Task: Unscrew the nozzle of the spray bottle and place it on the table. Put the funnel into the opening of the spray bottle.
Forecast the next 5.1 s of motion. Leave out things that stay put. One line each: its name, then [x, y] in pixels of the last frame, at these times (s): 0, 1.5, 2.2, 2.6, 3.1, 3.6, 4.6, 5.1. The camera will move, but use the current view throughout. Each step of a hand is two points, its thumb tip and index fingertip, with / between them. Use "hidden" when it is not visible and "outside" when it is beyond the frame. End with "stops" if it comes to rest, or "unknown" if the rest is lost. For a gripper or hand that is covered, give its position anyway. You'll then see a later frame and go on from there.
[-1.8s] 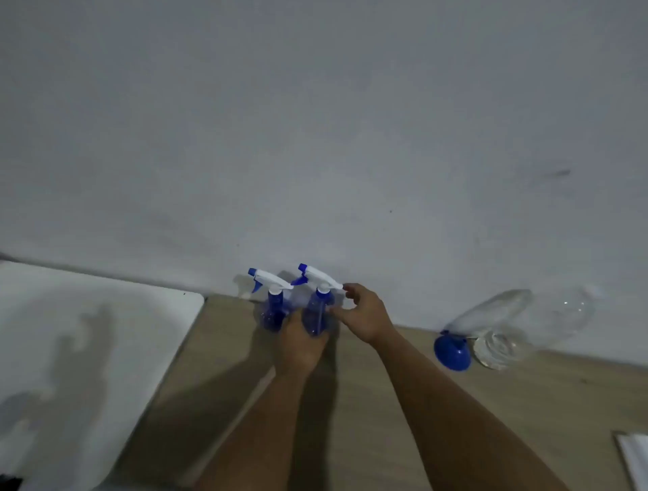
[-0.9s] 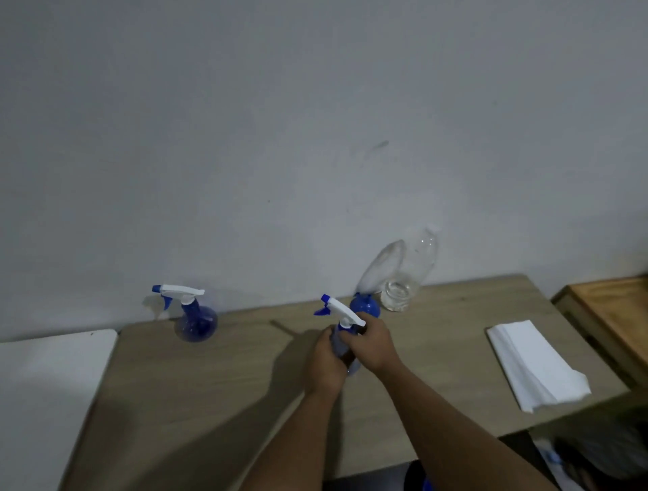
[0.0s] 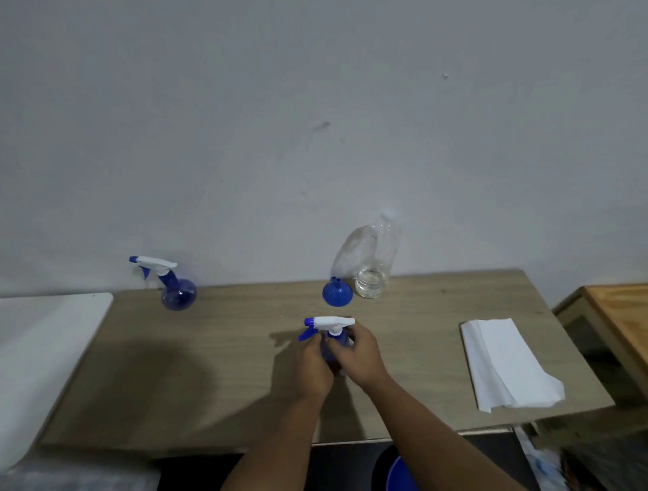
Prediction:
translucent blue spray bottle body: [331, 350] [334, 365] [332, 357] [328, 350] [320, 341] [319, 342] hidden hidden
white and blue spray nozzle: [330, 325] [331, 303] [377, 347] [382, 351] stops
blue funnel: [337, 293] [337, 293] [337, 293] [337, 293] [330, 297] [327, 300] [326, 321] [329, 329]
left hand: [325, 352]/[335, 353] [345, 365]/[329, 354] [351, 369]/[324, 350] [349, 369]/[323, 349] [343, 363]/[318, 339] [341, 363]/[318, 340] unknown
right hand: [328, 343]/[332, 329] [329, 324]/[333, 315] [378, 356]/[390, 356] [354, 305]/[362, 302] [329, 309]/[340, 286] [325, 313]/[335, 298] [312, 345]/[340, 305] [318, 358]/[340, 316]

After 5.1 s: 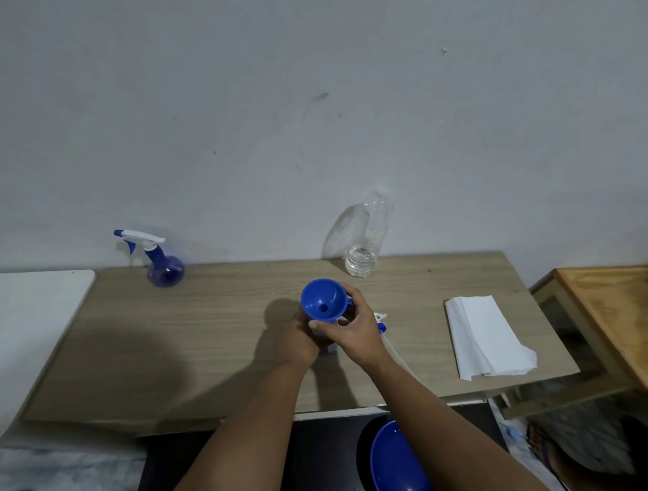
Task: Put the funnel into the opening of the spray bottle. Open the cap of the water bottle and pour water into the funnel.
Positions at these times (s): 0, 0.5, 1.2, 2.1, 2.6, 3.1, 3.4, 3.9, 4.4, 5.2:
clear plastic water bottle: [369, 234] [369, 234] [367, 236] [416, 287] [418, 289] stops
white bottle cap: [382, 190] [382, 190] [383, 191] [446, 240] [449, 246] [448, 245] [448, 242] [436, 332] [422, 348] [422, 348]
right hand: [312, 328]/[334, 289] [322, 317]/[345, 281] [371, 194]/[382, 184] [431, 242]/[442, 237] [438, 250]/[443, 241] [438, 252]/[437, 237] [439, 248]/[439, 237] [428, 339]/[428, 332] [428, 337]/[438, 325] [410, 279]/[443, 265]

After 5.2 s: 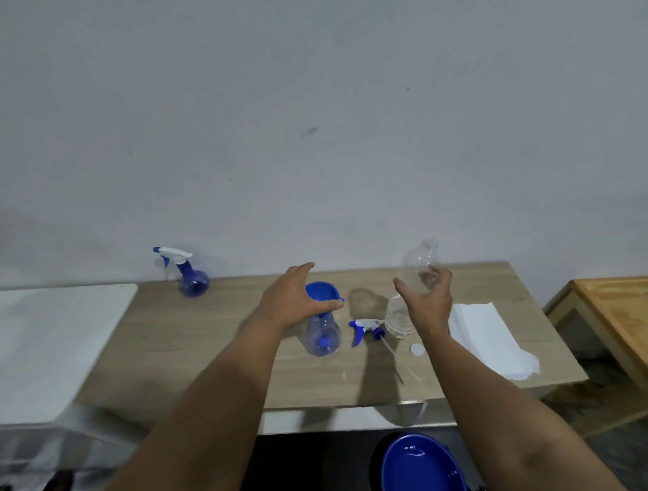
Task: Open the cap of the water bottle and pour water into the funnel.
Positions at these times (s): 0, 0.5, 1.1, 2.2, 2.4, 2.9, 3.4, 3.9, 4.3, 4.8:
translucent blue spray bottle body: [322, 335] [318, 342] [313, 342] [307, 342] [307, 342] [306, 341] [304, 342] [306, 342] [310, 337] [313, 335]
blue funnel: [322, 296] [318, 300] [314, 301] [307, 299] [307, 299] [307, 299] [306, 301] [308, 301] [311, 298] [314, 298]
clear plastic water bottle: [413, 290] [385, 277] [394, 345] [389, 351] [390, 351] [390, 352] [391, 354] [394, 338] [413, 271] [393, 275]
left hand: [343, 304]/[313, 263] [330, 329]/[313, 291] [325, 326]/[301, 286] [324, 323]/[312, 292] [324, 323]/[312, 289] [323, 322]/[313, 291] [322, 322]/[313, 294] [324, 321]/[313, 294] stops
right hand: [396, 280]/[427, 267] [360, 271]/[384, 227] [351, 332]/[358, 295] [352, 342]/[360, 308] [352, 342]/[360, 307] [353, 344]/[362, 308] [354, 348]/[363, 312] [364, 317]/[377, 287] [392, 262]/[420, 236] [376, 272]/[406, 250]

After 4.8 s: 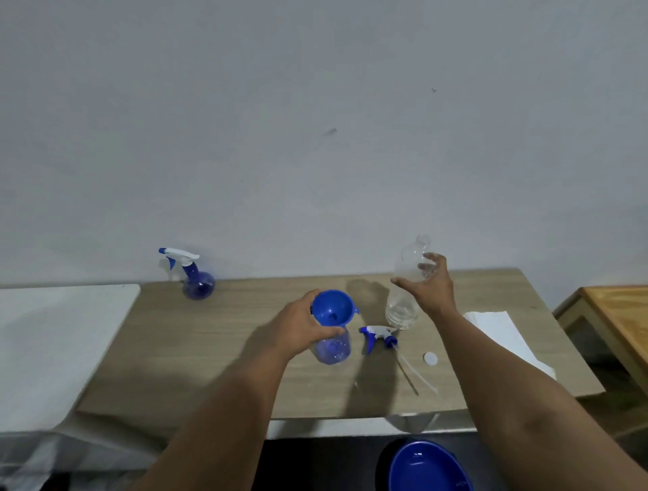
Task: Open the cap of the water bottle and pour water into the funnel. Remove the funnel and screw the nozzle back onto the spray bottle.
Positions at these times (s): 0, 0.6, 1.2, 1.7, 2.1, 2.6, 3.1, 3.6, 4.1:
translucent blue spray bottle body: [331, 346] [329, 353] [331, 346] [332, 340] [333, 335] [330, 333] [330, 335] [329, 338] [324, 346]
white and blue spray nozzle: [379, 334] [379, 334] [379, 334] [379, 334] [379, 334] [379, 334] [359, 343] [361, 352] [350, 271]
blue funnel: [333, 309] [331, 311] [330, 311] [336, 301] [355, 294] [350, 305] [356, 306] stops
left hand: [343, 334]/[334, 299] [344, 341]/[332, 304] [337, 342]/[326, 313] [342, 336]/[333, 321] [342, 338]/[338, 321] [339, 339]/[338, 320] [340, 337]/[337, 316] [338, 342]/[335, 324] [335, 350]/[333, 333]
right hand: [393, 280]/[424, 257] [393, 315]/[417, 301] [316, 306]/[330, 283] [320, 312]/[329, 286] [347, 308]/[362, 281] [342, 319]/[359, 307] [364, 351]/[381, 348] [371, 361]/[383, 357] [357, 284]/[365, 298]

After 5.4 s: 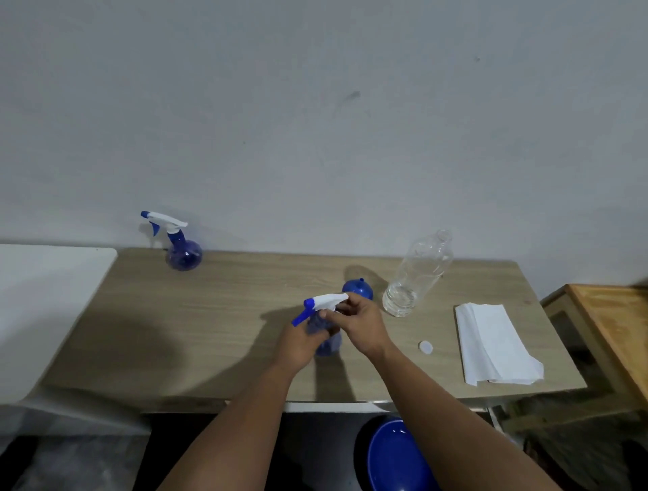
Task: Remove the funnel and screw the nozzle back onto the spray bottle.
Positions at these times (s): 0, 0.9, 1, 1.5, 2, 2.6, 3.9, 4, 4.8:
white and blue spray nozzle: [326, 303] [324, 298] [327, 295] [333, 295] [331, 293] [336, 291] [330, 297] stops
right hand: [325, 316]/[328, 304] [322, 322]/[327, 310] [315, 319]/[331, 311] [324, 322]/[335, 308] [328, 317]/[327, 302] [325, 314]/[332, 303] [327, 328]/[336, 313] [328, 328]/[339, 316] [328, 321]/[329, 310]

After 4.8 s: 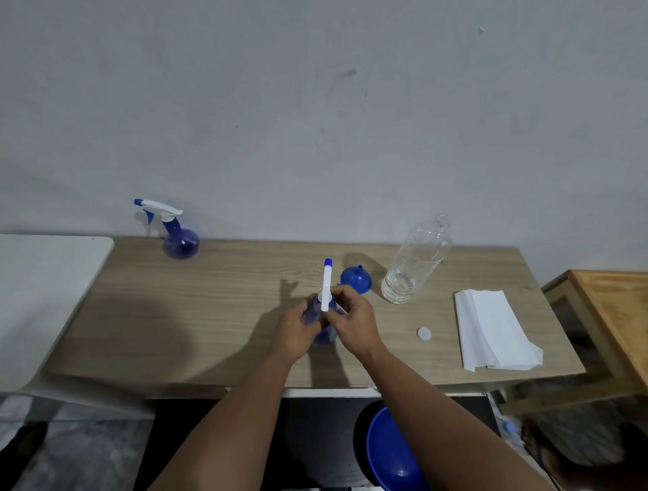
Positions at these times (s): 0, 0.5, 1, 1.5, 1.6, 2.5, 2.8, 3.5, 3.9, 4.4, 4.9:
translucent blue spray bottle body: [321, 324] [329, 344] [290, 435] [258, 439] [255, 438] [247, 445] [246, 448] [248, 439] [247, 439] [237, 410] [207, 281]
white and blue spray nozzle: [326, 284] [335, 290] [244, 359] [209, 361] [206, 360] [212, 372] [214, 367] [205, 363] [198, 363] [190, 339] [199, 231]
left hand: [323, 323]/[324, 301] [335, 349]/[326, 328] [202, 392]/[178, 372] [171, 377]/[141, 355] [169, 375]/[141, 353] [159, 372]/[135, 348] [159, 371]/[135, 346] [156, 365]/[132, 341] [149, 363]/[130, 339] [157, 349]/[139, 326] [220, 303]/[216, 285]
right hand: [325, 309]/[325, 298] [323, 304]/[329, 291] [234, 377]/[258, 375] [195, 377]/[221, 377] [191, 380]/[218, 376] [199, 389]/[210, 392] [202, 386]/[211, 389] [192, 382]/[207, 383] [184, 380]/[208, 381] [175, 349]/[202, 355] [183, 245]/[189, 245]

